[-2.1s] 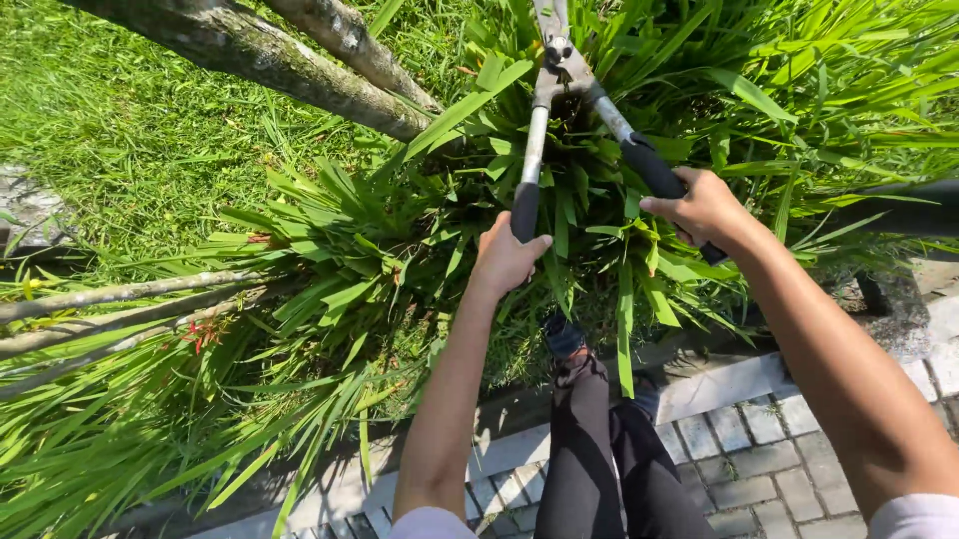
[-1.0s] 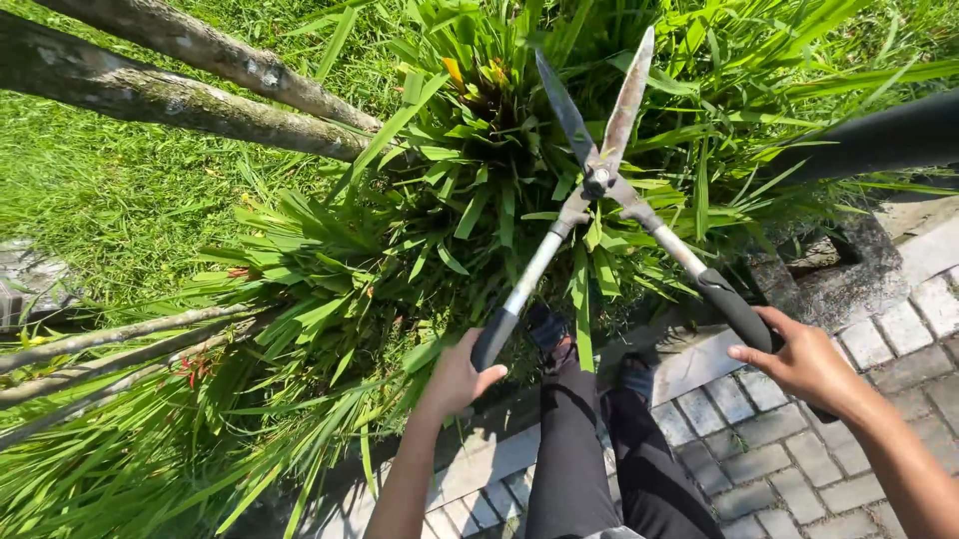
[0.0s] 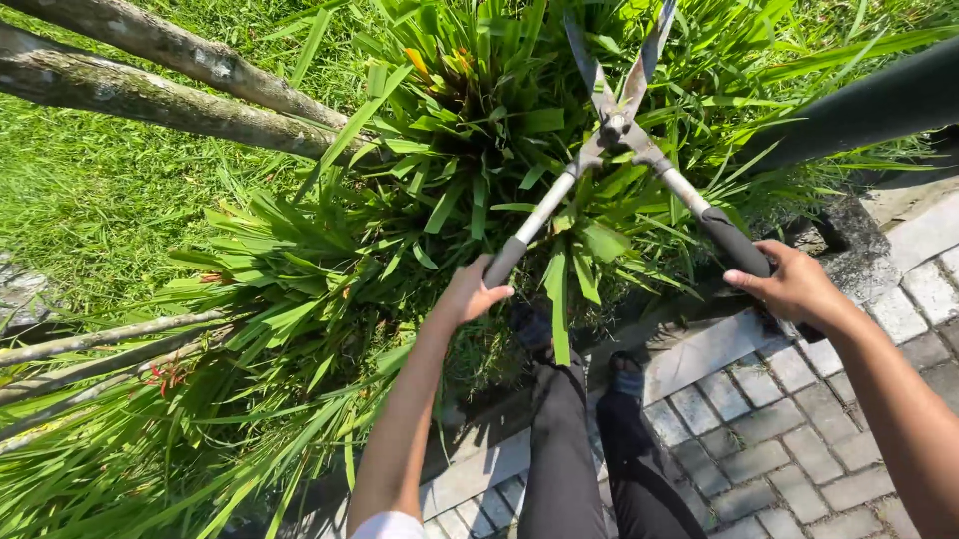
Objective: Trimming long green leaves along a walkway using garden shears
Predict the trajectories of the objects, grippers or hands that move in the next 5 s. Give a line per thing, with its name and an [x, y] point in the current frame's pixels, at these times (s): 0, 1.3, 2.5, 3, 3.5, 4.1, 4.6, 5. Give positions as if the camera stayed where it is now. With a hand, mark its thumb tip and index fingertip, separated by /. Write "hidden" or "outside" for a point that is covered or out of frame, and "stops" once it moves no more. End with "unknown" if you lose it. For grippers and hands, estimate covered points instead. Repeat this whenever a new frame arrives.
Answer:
garden shears with black grips: [614, 135] [548, 59] [710, 113] [725, 106] [680, 385] [609, 272] [649, 320] [607, 411]
left hand: [513, 293]/[496, 263] [485, 244]/[470, 229] [540, 235]/[535, 201] [662, 310]/[641, 293] outside/[563, 523] [549, 444]/[540, 417] [586, 520]/[574, 468] outside
right hand: [726, 277]/[745, 262] [679, 195]/[700, 172] [775, 284]/[797, 269] [757, 316]/[785, 290] outside [750, 402]/[773, 380] [761, 500]/[788, 467] outside/[767, 524]

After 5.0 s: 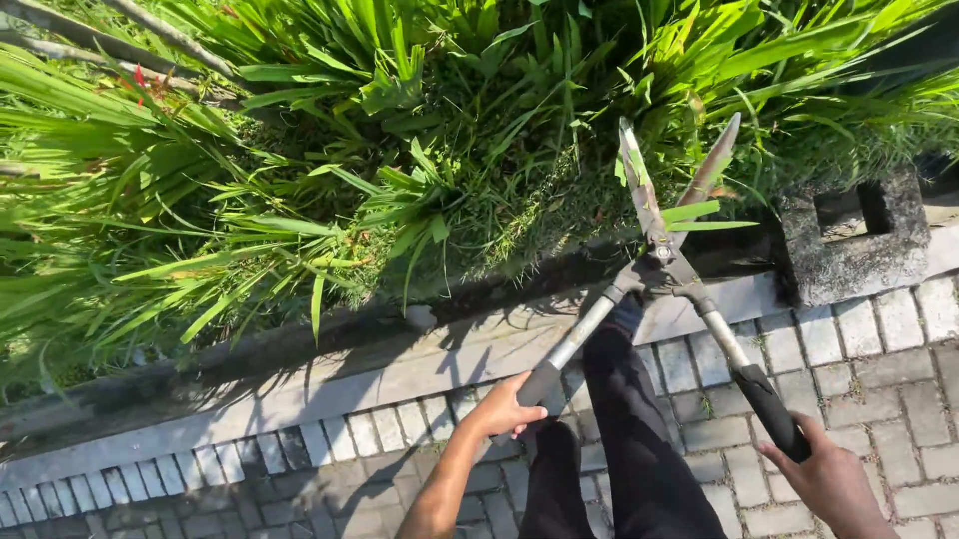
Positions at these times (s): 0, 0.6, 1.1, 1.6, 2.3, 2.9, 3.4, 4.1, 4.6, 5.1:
garden shears with black grips: [661, 258] [636, 62] [527, 345] [361, 452] [285, 298] [204, 263] [285, 374] [161, 410] [122, 303] [50, 218]
left hand: [544, 409]/[544, 379] [621, 266]/[601, 250] outside/[509, 531] outside [254, 440]/[254, 420] [215, 427]/[223, 408] outside/[248, 535] outside [66, 452]/[89, 424] [13, 353]/[24, 334]
right hand: [761, 444]/[792, 415] [690, 248]/[720, 227] [638, 480]/[665, 497] [536, 534]/[558, 524] [409, 333]/[423, 318] [319, 366]/[344, 352] [387, 530]/[414, 498] [272, 512]/[297, 503] [195, 405]/[229, 390] [151, 306]/[185, 298]

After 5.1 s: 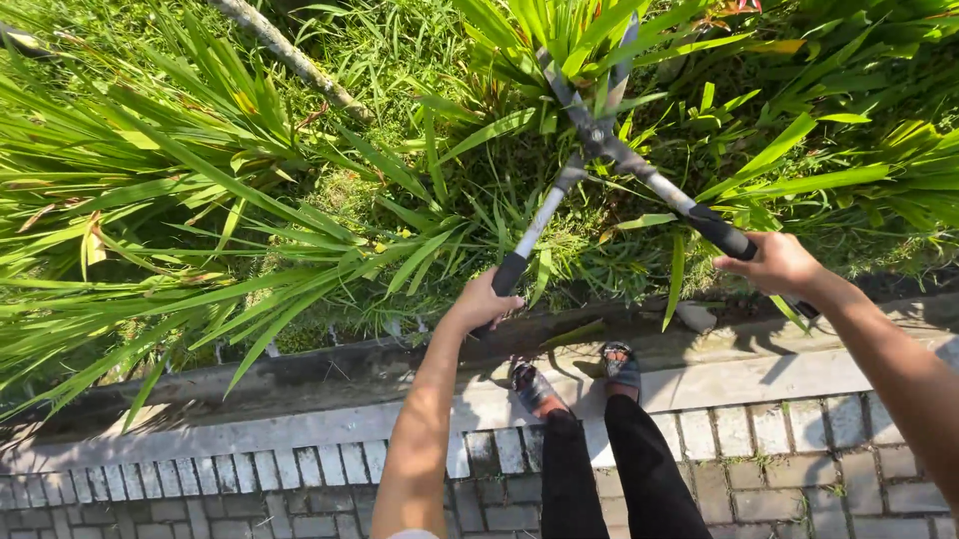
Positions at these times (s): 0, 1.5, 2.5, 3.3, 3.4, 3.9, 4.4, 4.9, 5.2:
garden shears with black grips: [596, 141] [613, 94] [602, 237] [509, 53] [501, 32] [529, 13] [544, 52] [500, 214] [446, 133]
left hand: [521, 304]/[510, 283] [514, 240]/[506, 223] [497, 402]/[496, 365] [488, 216]/[476, 207] [515, 221]/[500, 212] [451, 178]/[448, 166] [491, 267]/[480, 239] [446, 391]/[436, 361] [462, 310]/[451, 299]
right hand: [714, 263]/[735, 258] [718, 239]/[735, 242] [761, 396]/[782, 387] [584, 186]/[612, 186] [570, 193]/[600, 193] [636, 148]/[663, 153] [678, 219]/[705, 212] [641, 325]/[667, 306] [528, 271]/[557, 267]

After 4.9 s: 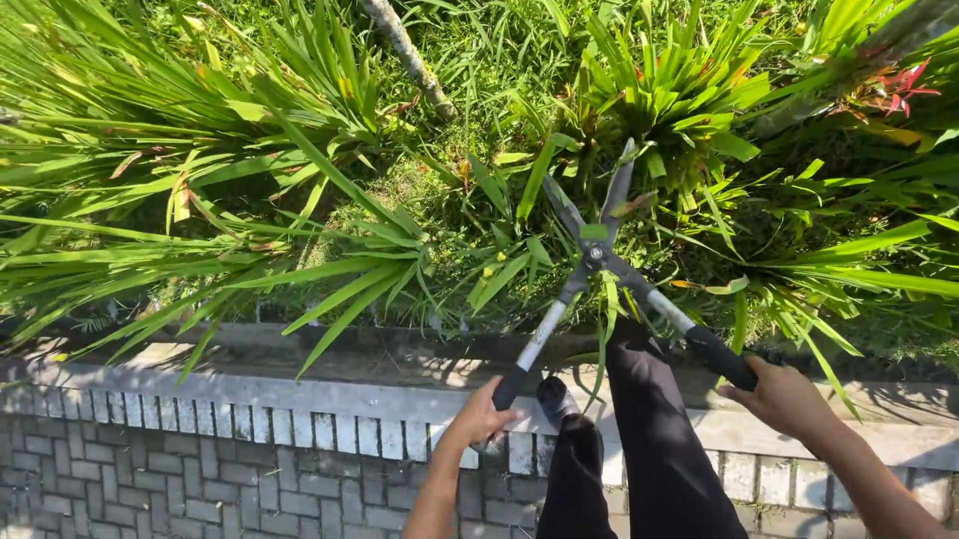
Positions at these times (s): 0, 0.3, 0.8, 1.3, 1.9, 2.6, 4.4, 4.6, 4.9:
garden shears with black grips: [596, 256] [567, 174] [625, 392] [590, 515] [586, 344] [593, 421] [520, 426] [492, 442] [436, 384]
left hand: [523, 415]/[510, 381] [556, 346]/[542, 331] outside/[500, 517] outside [523, 483]/[510, 450] outside unknown
right hand: [719, 390]/[743, 374] [620, 319]/[645, 318] outside outside [672, 469]/[696, 460] outside outside outside [520, 468]/[534, 457]

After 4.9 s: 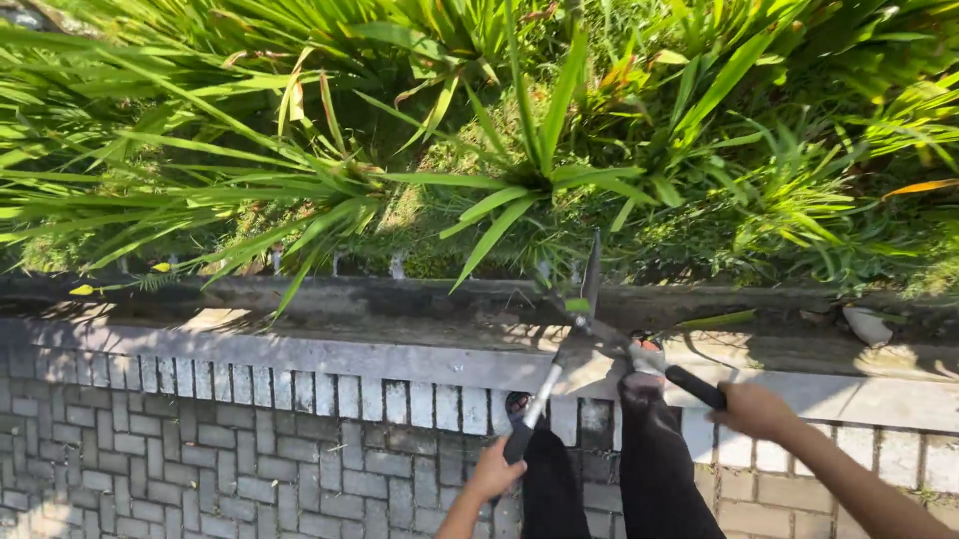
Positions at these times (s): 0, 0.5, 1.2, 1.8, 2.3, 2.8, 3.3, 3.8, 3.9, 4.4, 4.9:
garden shears with black grips: [581, 325] [523, 212] [524, 211] [469, 336] [438, 202] [437, 243] [416, 172] [423, 21] [422, 13] [422, 100] outside
left hand: [525, 463]/[515, 435] [446, 338]/[442, 319] [489, 422]/[473, 389] [411, 489]/[407, 466] [408, 373]/[397, 346] [334, 394]/[339, 372] [329, 283]/[333, 262] [330, 174]/[330, 157] [365, 170]/[361, 156] [301, 234]/[312, 215] [317, 48]/[326, 39]
right hand: [707, 418]/[722, 406] [637, 312]/[660, 298] [589, 400]/[621, 395] [560, 468]/[585, 456] [494, 352]/[526, 348] [538, 385]/[568, 375] [492, 278]/[519, 272] [495, 170]/[528, 171] [461, 169]/[492, 171] [487, 262]/[529, 249] [540, 107]/[569, 110]

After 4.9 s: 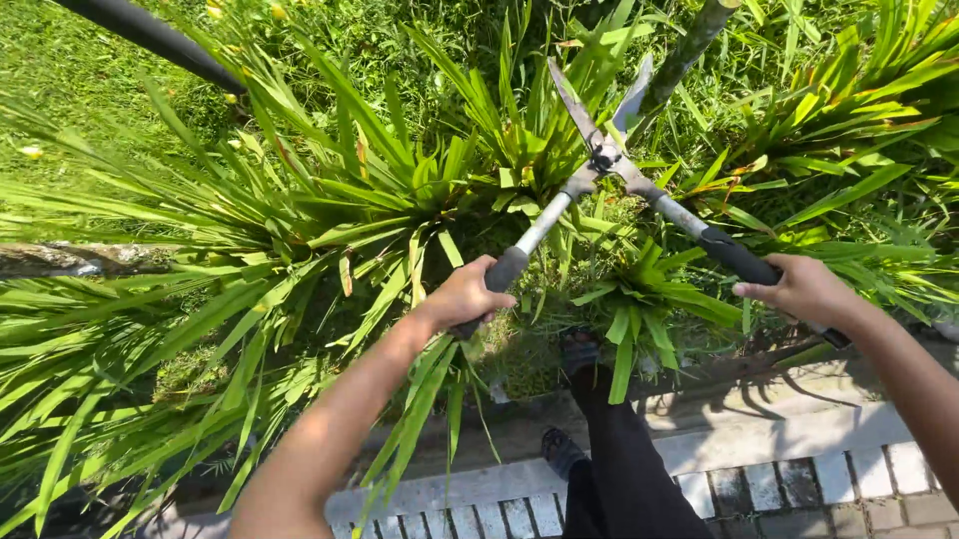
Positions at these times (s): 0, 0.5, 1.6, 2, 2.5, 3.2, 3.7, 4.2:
garden shears with black grips: [605, 159] [568, 105] [551, 179] [470, 124] [596, 148] [582, 107] [540, 140] [522, 103]
left hand: [515, 302]/[505, 279] [583, 271]/[559, 250] [510, 377]/[496, 347] [532, 309]/[515, 291] [525, 331]/[515, 304] [597, 237]/[574, 231] [562, 353]/[539, 330] [448, 267]/[447, 253]
right hand: [735, 294]/[752, 283] [642, 249]/[669, 247] [720, 315]/[750, 294] [590, 263]/[617, 248] [735, 303]/[767, 299] [664, 238]/[693, 245] [699, 286]/[737, 287] [702, 193]/[732, 190]

